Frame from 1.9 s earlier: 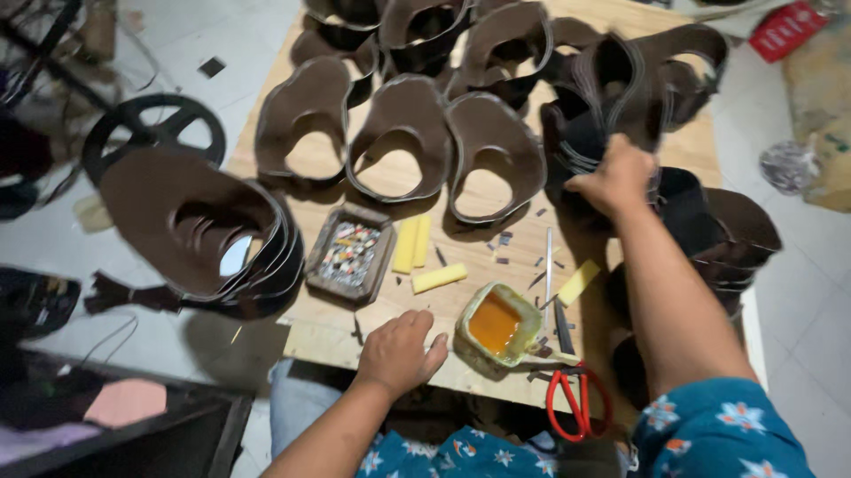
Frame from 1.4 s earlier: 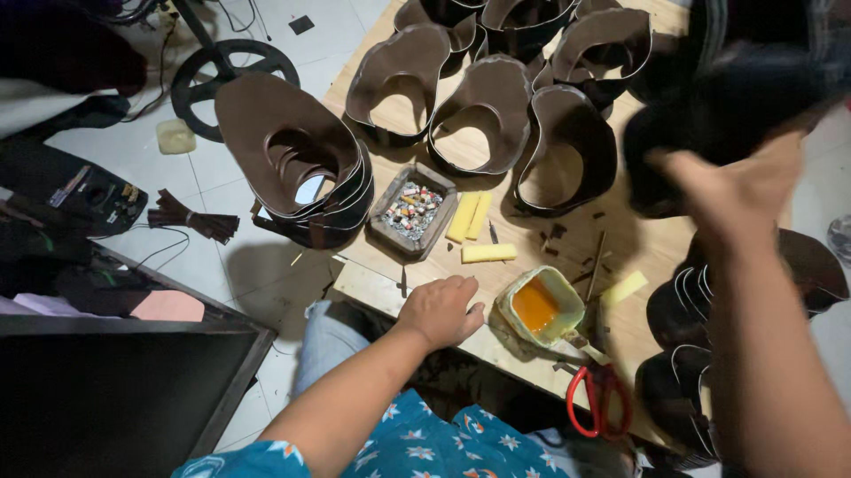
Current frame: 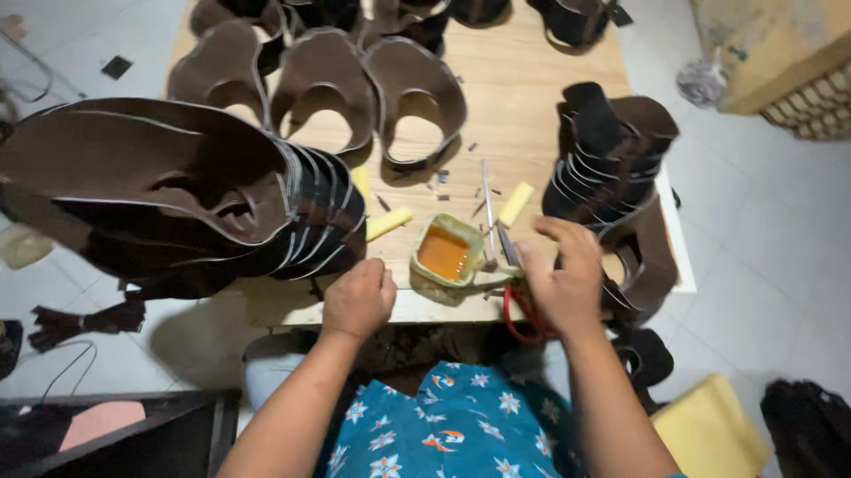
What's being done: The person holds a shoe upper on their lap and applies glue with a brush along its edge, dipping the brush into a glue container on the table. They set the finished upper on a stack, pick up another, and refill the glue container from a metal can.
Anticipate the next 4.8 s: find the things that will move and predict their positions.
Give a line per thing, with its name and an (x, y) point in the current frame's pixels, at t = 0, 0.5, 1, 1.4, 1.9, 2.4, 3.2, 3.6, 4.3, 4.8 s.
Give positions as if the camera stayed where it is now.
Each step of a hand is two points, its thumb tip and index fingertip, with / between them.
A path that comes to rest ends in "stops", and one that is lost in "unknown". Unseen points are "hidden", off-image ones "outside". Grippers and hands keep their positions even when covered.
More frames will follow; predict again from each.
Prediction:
black shoe upper with brown lining: (633, 259) (627, 253) (771, 203) (481, 297) (345, 348) (429, 329) (353, 317) (372, 305) (376, 307) (371, 325)
glue brush with red-tipped handle: (501, 272) (501, 272) (501, 272) (501, 272) (503, 267) (529, 266) (499, 240) (527, 279) (489, 326) (493, 334)
left hand: (391, 268)/(380, 273) (386, 273)/(381, 270) (409, 328)/(410, 316) (416, 336)/(424, 297) (394, 336)/(394, 305) (375, 343)/(377, 303) (367, 334)/(381, 338) (383, 330)/(397, 330) (397, 323)/(402, 337) (400, 333)/(398, 318)
right hand: (520, 249)/(535, 229) (602, 270)/(604, 263) (668, 290)/(672, 264) (502, 351)/(499, 333) (505, 246)/(485, 257) (532, 256)/(507, 255) (483, 249)/(493, 240) (496, 293)/(494, 286) (466, 335)/(469, 323) (466, 342)/(470, 329)

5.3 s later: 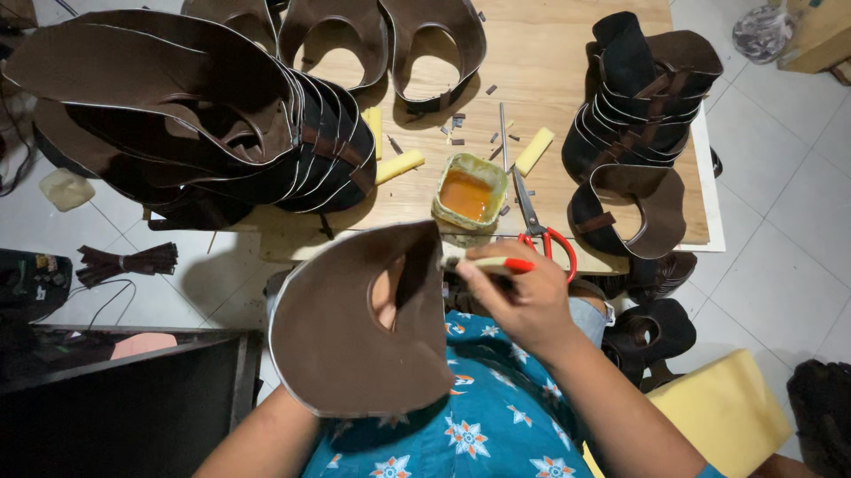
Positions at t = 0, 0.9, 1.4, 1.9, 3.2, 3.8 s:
black shoe upper with brown lining: (366, 319) (380, 288) (362, 280) (385, 279) (391, 313) (378, 327)
glue brush with red-tipped handle: (488, 264) (489, 251) (474, 271) (517, 210) (484, 246) (478, 255)
left hand: (410, 285)/(405, 250) (419, 284)/(412, 241) (422, 277)/(421, 248) (401, 266)/(404, 246) (409, 253)/(417, 235) (409, 248)/(422, 240)
right hand: (466, 272)/(473, 260) (462, 263)/(470, 252) (452, 277)/(458, 267) (491, 215)/(498, 199) (462, 256)/(465, 244) (457, 271)/(460, 261)

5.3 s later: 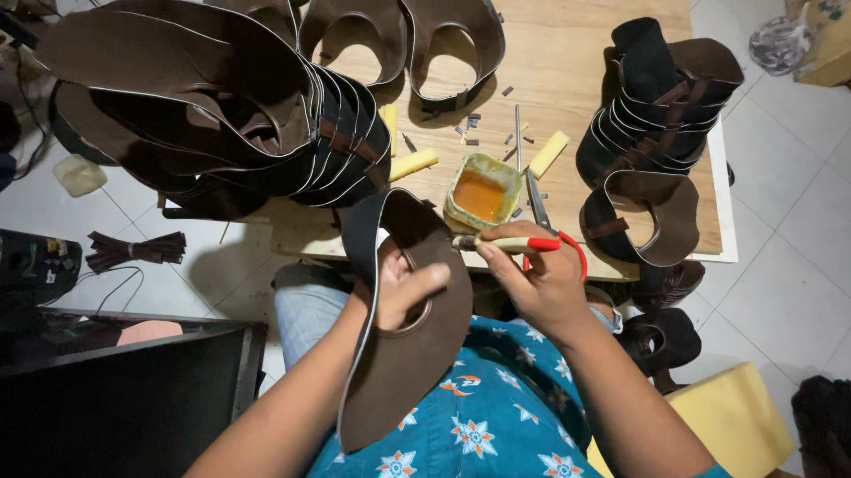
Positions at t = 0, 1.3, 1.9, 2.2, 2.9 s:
black shoe upper with brown lining: (403, 312) (422, 261) (428, 262) (450, 264) (424, 264)
glue brush with red-tipped handle: (507, 244) (547, 218) (544, 220) (536, 217) (525, 249)
left hand: (442, 273)/(440, 243) (430, 247)/(439, 228) (450, 243)/(458, 233) (451, 247)/(463, 230) (445, 242)/(448, 225)
right hand: (485, 252)/(487, 241) (530, 222)/(534, 210) (516, 222)/(513, 219) (509, 228)/(508, 224) (505, 254)/(507, 247)

